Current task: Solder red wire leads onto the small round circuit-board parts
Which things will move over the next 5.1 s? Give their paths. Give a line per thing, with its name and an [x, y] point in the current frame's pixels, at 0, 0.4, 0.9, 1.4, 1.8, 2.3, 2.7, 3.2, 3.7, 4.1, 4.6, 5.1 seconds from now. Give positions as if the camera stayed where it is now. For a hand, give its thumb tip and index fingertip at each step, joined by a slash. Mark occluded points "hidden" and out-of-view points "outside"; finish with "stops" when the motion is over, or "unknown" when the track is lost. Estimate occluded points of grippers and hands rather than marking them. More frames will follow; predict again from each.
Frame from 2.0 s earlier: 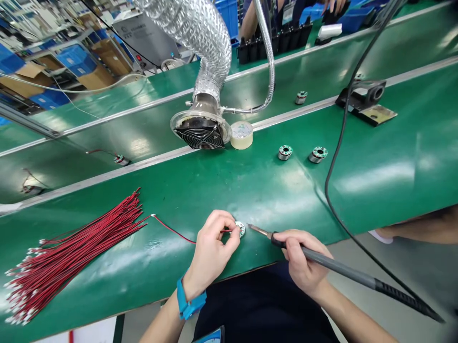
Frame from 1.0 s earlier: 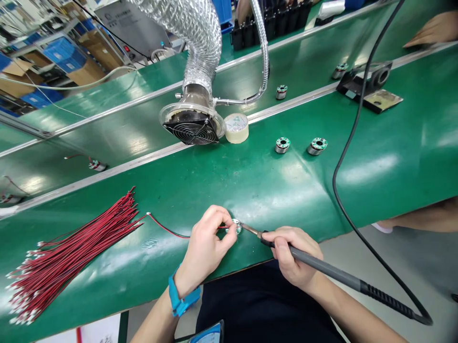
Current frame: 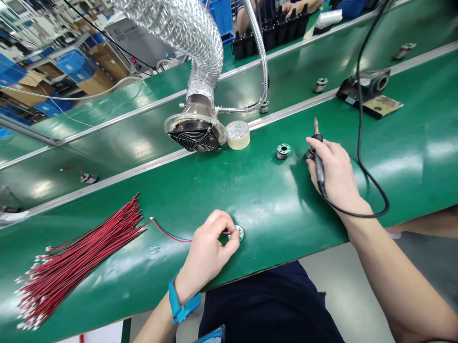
soldering iron: [319, 170] [311, 179] [291, 209] [277, 223] [264, 235] [258, 241] [269, 246] [332, 268] [327, 262] [335, 256] [328, 253] [332, 254]
round circuit-board part: [238, 232] [206, 227] [149, 202] [94, 177] stops
red wire lead: [172, 236] [140, 231] [105, 198] [77, 170] stops
round circuit-board part: [312, 152] [300, 167] [271, 193] [254, 206] [238, 218] [235, 225] [235, 228] [238, 225] stops
red wire lead: hidden hidden hidden hidden hidden hidden [161, 238] [169, 231] [172, 229] stops
left hand: [234, 230]/[232, 237] [221, 233]/[215, 221] [121, 145]/[121, 140] [128, 201]/[123, 205] [114, 201]/[112, 207] [179, 218]/[184, 220] [236, 224]/[236, 231] [237, 221]/[237, 230] stops
right hand: [311, 160]/[306, 141] [299, 172]/[297, 151] [277, 199]/[274, 177] unknown

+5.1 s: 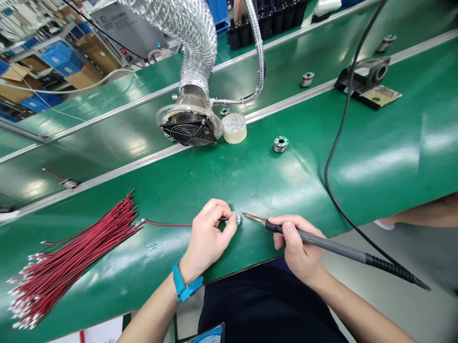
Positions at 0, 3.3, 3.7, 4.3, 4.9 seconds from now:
soldering iron: [329, 246] hidden [283, 188] [242, 211] [256, 242]
round circuit-board part: [236, 218] [45, 177] stops
red wire lead: [168, 224] [37, 162] stops
round circuit-board part: hidden hidden [231, 197] [232, 211] [233, 227]
left hand: [235, 216]/[234, 224] [229, 190]/[224, 185] [195, 206]/[189, 205] [118, 210]/[123, 209] [220, 220]/[221, 227]

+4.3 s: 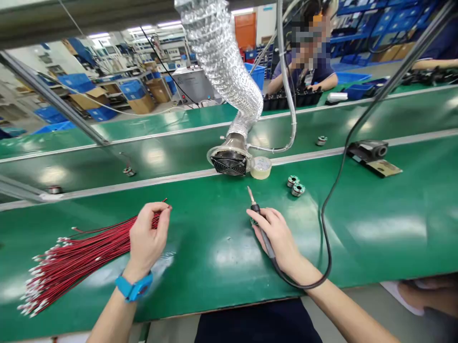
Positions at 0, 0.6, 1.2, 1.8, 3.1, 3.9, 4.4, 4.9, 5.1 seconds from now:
soldering iron: [266, 238] [278, 270] [346, 290] [345, 300] [294, 154] [321, 160] [306, 202] [280, 271] [285, 279]
round circuit-board part: [256, 235] [257, 250] [260, 250] [261, 247] [262, 242] [224, 216] [190, 160] [173, 172] [173, 172]
red wire lead: hidden [191, 276] [213, 275] [219, 268] [218, 259] hidden hidden [159, 165] [159, 165]
round circuit-board part: [321, 141] [321, 141] [321, 141] [321, 141] [321, 141] [293, 146] [276, 196] [256, 255] [255, 257]
left hand: [170, 212]/[172, 212] [246, 242]/[244, 249] [256, 250]/[255, 257] [256, 250]/[256, 257] [254, 250]/[254, 258] [219, 236]/[218, 230] [192, 165]/[193, 159] [152, 215]/[148, 217] [154, 214]/[148, 218]
right hand: [260, 224]/[247, 211] [256, 259]/[253, 234] [302, 263]/[293, 257] [298, 269]/[289, 269] [285, 152]/[283, 142] [299, 156]/[302, 143] unknown

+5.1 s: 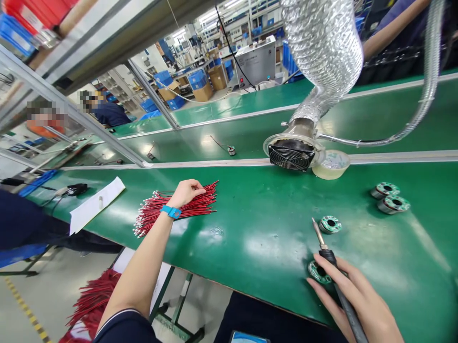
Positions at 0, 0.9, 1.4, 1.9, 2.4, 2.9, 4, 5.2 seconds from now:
soldering iron: [349, 310] [354, 318] [349, 310] [342, 304] [342, 299] outside outside [347, 269]
round circuit-board part: [330, 225] [330, 225] [330, 225] [330, 225] [330, 225] [330, 225] [330, 225] [317, 234]
round circuit-board part: [319, 272] [329, 270] [334, 268] [335, 266] [337, 265] [339, 261] [346, 262] [288, 218]
red wire lead: hidden hidden [254, 226] [251, 231] [265, 242] [276, 246] [279, 247] hidden
left hand: [208, 190]/[203, 192] [201, 173]/[195, 178] [297, 262]/[295, 262] [291, 249]/[293, 248] [302, 256]/[304, 262] [310, 257]/[309, 264] [307, 257]/[309, 264] [264, 227]/[265, 219]
right hand: [319, 281]/[316, 253] [322, 279]/[320, 253] [317, 277]/[316, 251] [311, 273]/[310, 245] [311, 270]/[313, 242] [386, 317]/[364, 302] [379, 302]/[360, 290] [330, 246]/[313, 224]

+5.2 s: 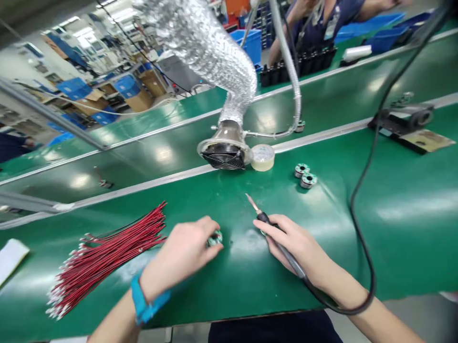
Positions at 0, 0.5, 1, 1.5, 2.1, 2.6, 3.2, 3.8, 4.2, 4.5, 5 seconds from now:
soldering iron: [288, 255] [287, 252] [290, 265] [286, 270] [287, 275] [376, 316] [373, 310] [369, 306] [373, 309] [376, 309] [338, 205]
round circuit-board part: [265, 229] [266, 232] [265, 240] [263, 246] [263, 250] [264, 252] [265, 252] stops
red wire lead: hidden hidden hidden [178, 260] [196, 274] [198, 287] [203, 281] [206, 281] [207, 282] [209, 282] [200, 284]
round circuit-board part: [215, 238] [158, 172] [142, 195] stops
red wire lead: hidden [117, 193] [113, 205] stops
left hand: [217, 241]/[217, 232] [170, 174]/[172, 168] [159, 201]/[163, 204] [242, 244]/[252, 235] [259, 249]/[260, 257] [262, 245]/[261, 253] stops
right hand: [275, 237]/[256, 223] [269, 237]/[257, 221] [265, 242]/[253, 228] [265, 250]/[255, 230] [263, 257]/[254, 234] [313, 271]/[298, 267] [311, 269]/[296, 267] [308, 265]/[294, 263] [308, 265]/[295, 263] [311, 265]/[298, 261] [322, 190]/[315, 172]

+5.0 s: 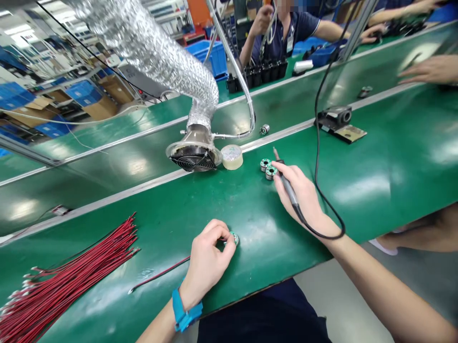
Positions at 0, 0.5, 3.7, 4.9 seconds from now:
soldering iron: [289, 189] [279, 179] [310, 209] [251, 253]
round circuit-board part: [233, 239] [234, 230] [94, 189] [94, 189]
red wire lead: [161, 273] [168, 259] [98, 169] [98, 169]
round circuit-board part: [271, 172] [272, 170] [221, 233] [231, 234]
left hand: [232, 236]/[232, 245] [230, 234]/[230, 244] [169, 246]/[173, 246] [227, 232]/[228, 237]
right hand: [276, 178]/[270, 164] [267, 173]/[266, 157] [288, 193]/[298, 175] [232, 242]/[223, 222]

